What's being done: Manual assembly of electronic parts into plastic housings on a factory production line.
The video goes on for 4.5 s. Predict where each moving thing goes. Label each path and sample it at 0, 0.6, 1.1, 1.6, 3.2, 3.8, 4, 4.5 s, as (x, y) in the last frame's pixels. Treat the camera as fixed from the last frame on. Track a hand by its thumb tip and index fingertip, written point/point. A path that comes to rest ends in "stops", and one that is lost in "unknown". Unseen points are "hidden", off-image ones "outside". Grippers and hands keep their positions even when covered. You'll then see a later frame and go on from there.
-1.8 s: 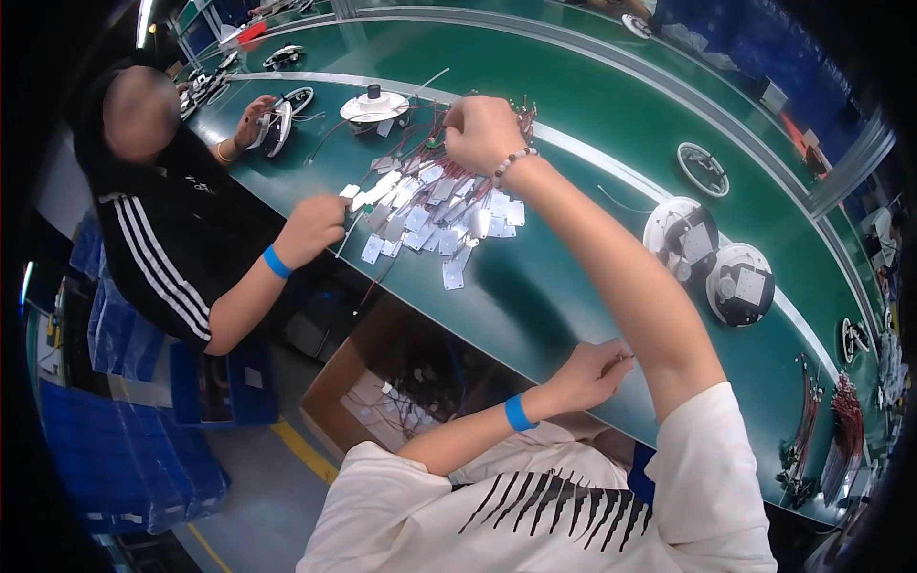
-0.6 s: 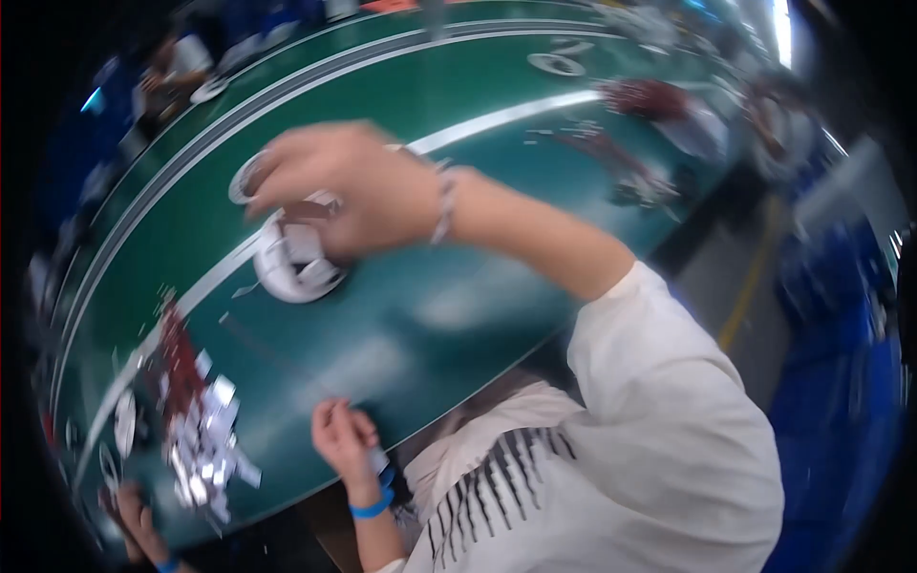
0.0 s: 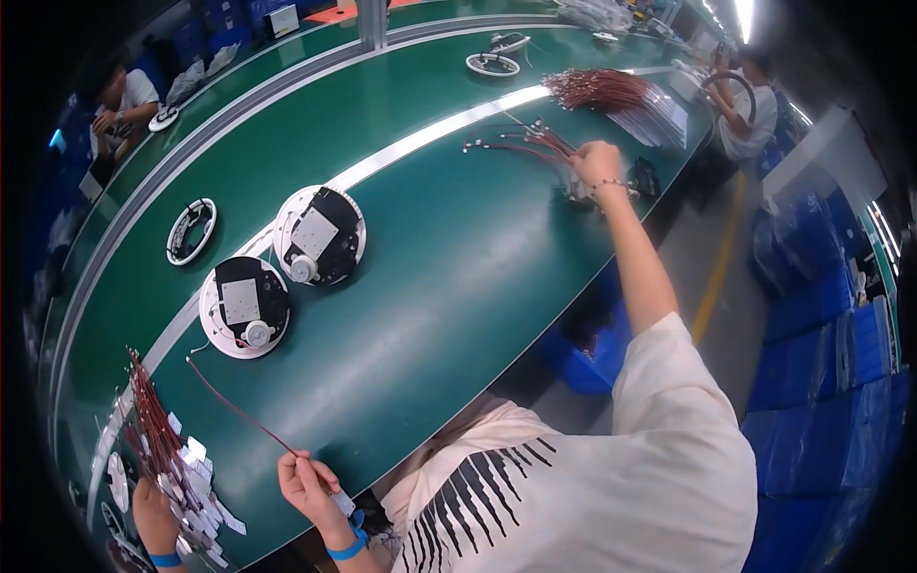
round white housing with black insert and motor: (245, 307) (245, 307) (245, 307) (245, 307) (296, 353) (314, 337) stops
red wire with white plate: (258, 424) (233, 410) (259, 310) (252, 346) (265, 352) (278, 358) (281, 354) (286, 360)
red wire with small green circuit board: (562, 152) (532, 114) (394, 338) (303, 337) (292, 383) (301, 376) (307, 363) (307, 366)
left hand: (296, 456)/(306, 454) (278, 432)/(288, 431) (300, 361)/(312, 362) (299, 387)/(312, 386) (258, 369)/(274, 360) (278, 370)/(289, 362) stops
right hand: (577, 157)/(580, 155) (522, 110)/(531, 114) (380, 314)/(397, 311) (341, 399)/(330, 381) (288, 347)/(288, 340) (281, 327)/(277, 327) (300, 332)/(302, 326) (306, 341)/(307, 335)

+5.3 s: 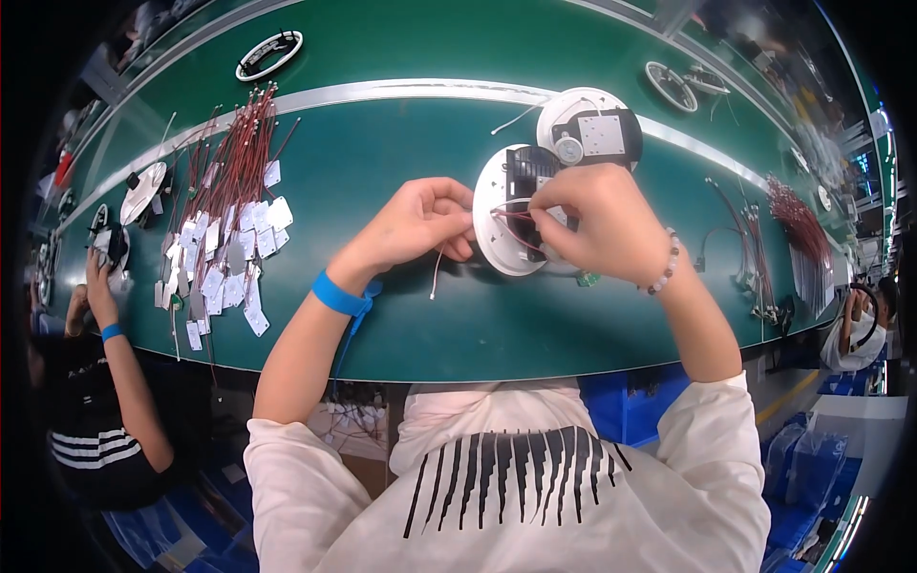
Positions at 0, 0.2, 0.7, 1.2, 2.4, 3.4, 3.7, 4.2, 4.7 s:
round white housing with black insert and motor: (520, 209) (520, 209) (516, 212) (512, 233) (526, 240) (114, 219) (134, 225) (128, 229) (148, 206)
red wire with white plate: (513, 206) (511, 207) (460, 225) (400, 213) (481, 248) hidden hidden hidden hidden
red wire with small green circuit board: (524, 218) (520, 217) (463, 228) (385, 214) (487, 248) hidden hidden hidden hidden
left hand: (470, 214)/(479, 210) (473, 216)/(479, 209) (470, 205)/(478, 206) (291, 214)/(294, 211) (485, 238)/(509, 234) (137, 237)/(131, 239) (147, 241)/(140, 246) (148, 228)/(139, 230) (200, 180)/(161, 134)
right hand: (548, 216)/(544, 208) (548, 214)/(544, 205) (510, 205)/(507, 188) (486, 174)/(485, 175) (534, 228)/(527, 213) (624, 185)/(622, 159) (695, 135)/(695, 111) (788, 145)/(798, 121) unknown

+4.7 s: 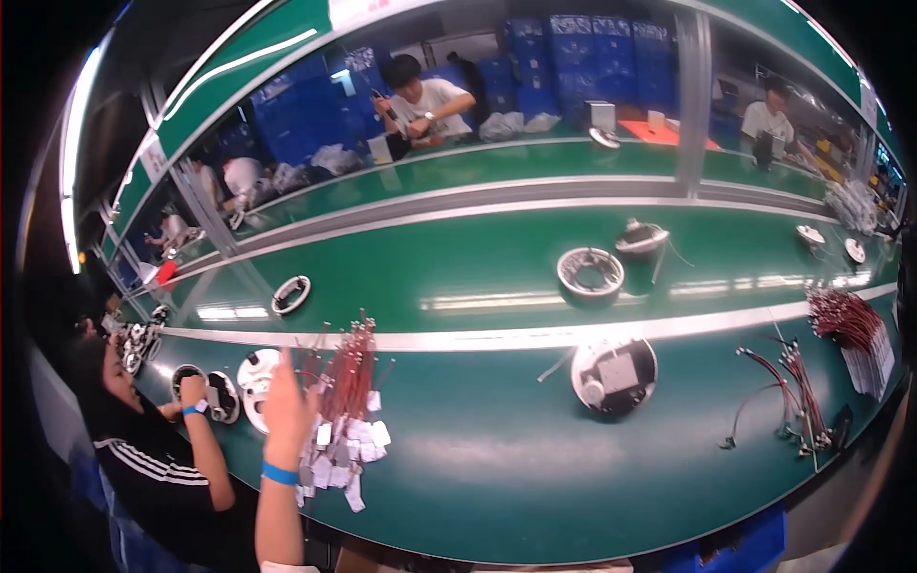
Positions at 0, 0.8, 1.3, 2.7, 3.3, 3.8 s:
round white housing with black insert and motor: (642, 239) (642, 239) (613, 246) (556, 470) (534, 484) (530, 471)
red wire with white plate: hidden hidden hidden hidden (290, 341) (401, 371)
left hand: (314, 392)/(283, 351) (485, 461)/(493, 436) (488, 478)/(499, 457) (407, 403)/(398, 394) (300, 357)/(298, 357) (392, 364)/(399, 363)
right hand: (740, 160)/(732, 134) (672, 161)/(665, 156) (617, 245)/(621, 244) (587, 447)/(598, 406) (565, 478)/(571, 442) (757, 392)/(766, 396)

